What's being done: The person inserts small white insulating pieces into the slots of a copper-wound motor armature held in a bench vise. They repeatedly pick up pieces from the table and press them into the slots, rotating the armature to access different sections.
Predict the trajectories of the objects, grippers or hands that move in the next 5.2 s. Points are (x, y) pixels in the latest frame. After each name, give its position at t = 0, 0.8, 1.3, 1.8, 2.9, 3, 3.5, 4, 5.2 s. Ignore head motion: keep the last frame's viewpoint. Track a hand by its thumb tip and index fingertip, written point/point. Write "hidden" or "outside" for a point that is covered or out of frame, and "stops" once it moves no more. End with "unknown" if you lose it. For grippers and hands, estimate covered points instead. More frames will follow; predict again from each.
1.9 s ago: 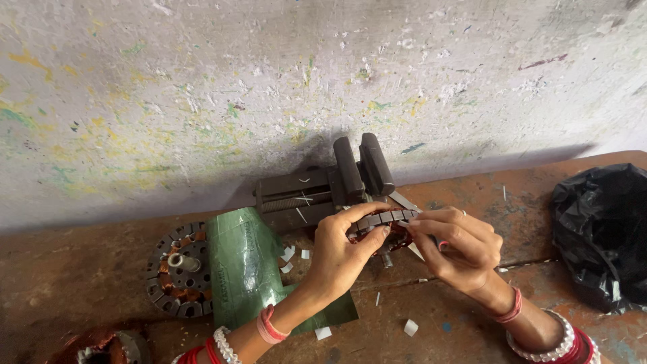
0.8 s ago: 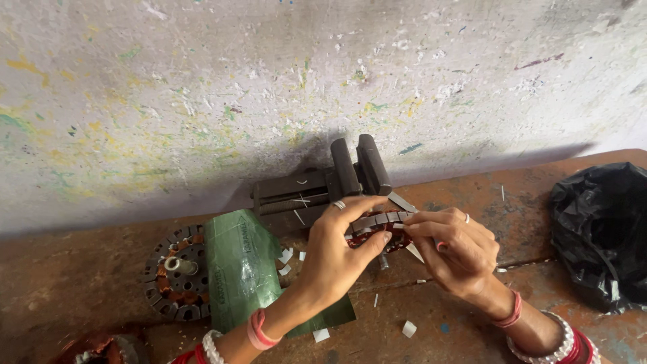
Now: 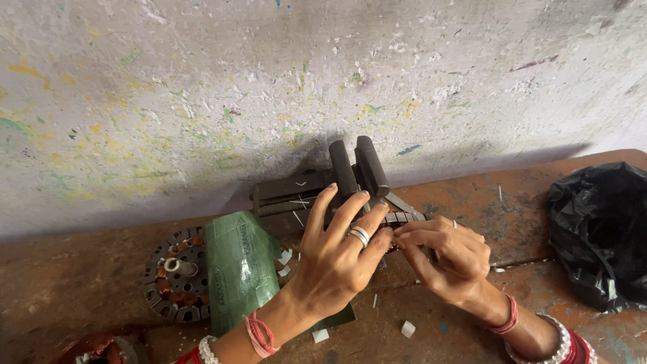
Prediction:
right hand: (403, 238)/(408, 235) (398, 241)/(403, 228) (396, 238)/(401, 231) (401, 248)/(401, 229) (395, 244)/(400, 227) (394, 245)/(399, 228) (393, 247)/(398, 231) (395, 248)/(402, 233) (395, 253)/(402, 236)

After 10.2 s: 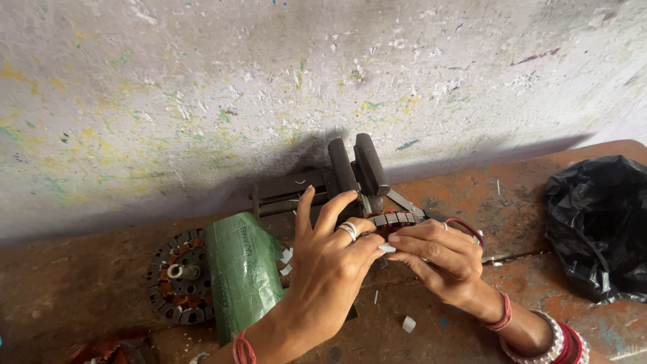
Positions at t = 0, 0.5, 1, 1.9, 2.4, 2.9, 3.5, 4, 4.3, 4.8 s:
small white insulating piece: (387, 248) (392, 251) (393, 247) (394, 250) (391, 249) (389, 252) (392, 247) (399, 231) (395, 231) (388, 230)
left hand: (380, 248)/(381, 242) (380, 250)/(381, 247) (383, 249)/(383, 242) (379, 252)/(382, 241) (379, 250)/(382, 239) (382, 250)/(383, 241) (380, 239)/(374, 213) (382, 235)/(386, 211) stops
right hand: (391, 255)/(395, 236) (396, 256)/(401, 241) (395, 253)/(399, 236) (392, 258)/(398, 240) (393, 259)/(400, 237) (395, 262)/(400, 249) (402, 252)/(404, 242) (403, 241)/(405, 235) (403, 239)/(404, 234) (397, 238)/(395, 233)

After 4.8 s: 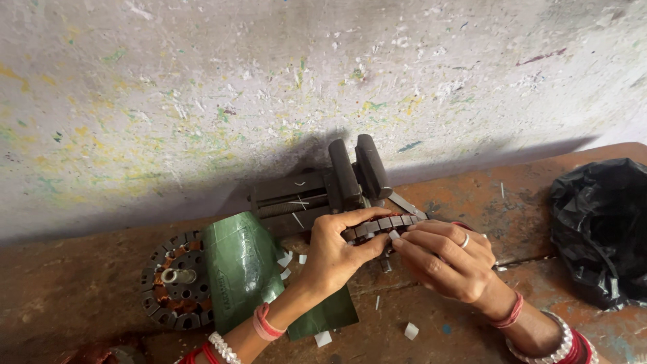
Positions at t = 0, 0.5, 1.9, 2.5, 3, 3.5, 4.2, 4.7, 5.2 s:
right hand: (403, 243)/(401, 239) (418, 227)/(419, 230) (409, 238)/(411, 232) (402, 238)/(397, 231) (402, 236)/(404, 228) (402, 243)/(407, 236) (411, 227)/(417, 229) (415, 236)/(407, 232) (414, 238)/(410, 231)

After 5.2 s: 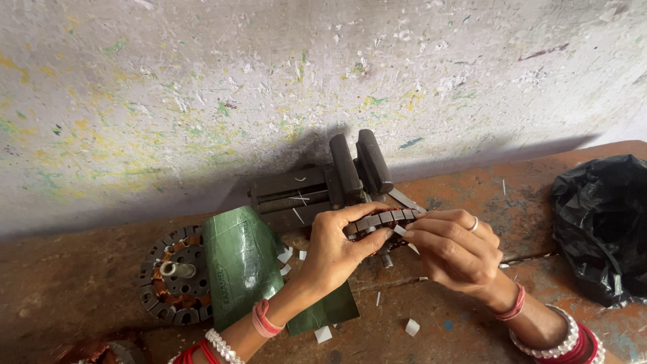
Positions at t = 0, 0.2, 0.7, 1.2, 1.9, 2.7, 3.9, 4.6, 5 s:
right hand: (416, 234)/(412, 227) (415, 233)/(410, 229) (423, 217)/(422, 219) (412, 225)/(419, 222) (413, 230)/(414, 226) (409, 235)/(400, 226) (407, 236)/(397, 224) (396, 235)/(402, 205) (398, 233)/(404, 210)

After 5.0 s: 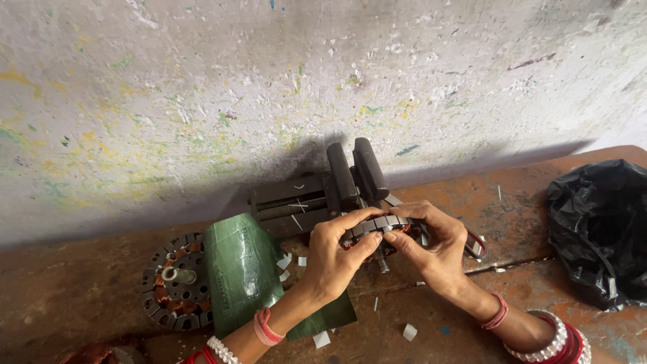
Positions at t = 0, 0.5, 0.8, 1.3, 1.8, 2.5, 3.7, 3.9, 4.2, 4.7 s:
left hand: (378, 238)/(380, 215) (376, 242)/(381, 221) (394, 234)/(385, 211) (391, 233)/(388, 214) (392, 247)/(389, 212) (386, 232)/(385, 212) (358, 254)/(354, 234) (347, 259)/(339, 238) (325, 254)/(333, 224) (278, 260)/(283, 259)
right hand: (389, 236)/(395, 213) (405, 237)/(398, 202) (416, 230)/(395, 208) (410, 233)/(391, 214) (429, 211)/(397, 208) (416, 212)/(387, 215) (417, 204)/(384, 208) (413, 207)/(384, 210) (428, 198)/(397, 200) (430, 194)/(407, 192)

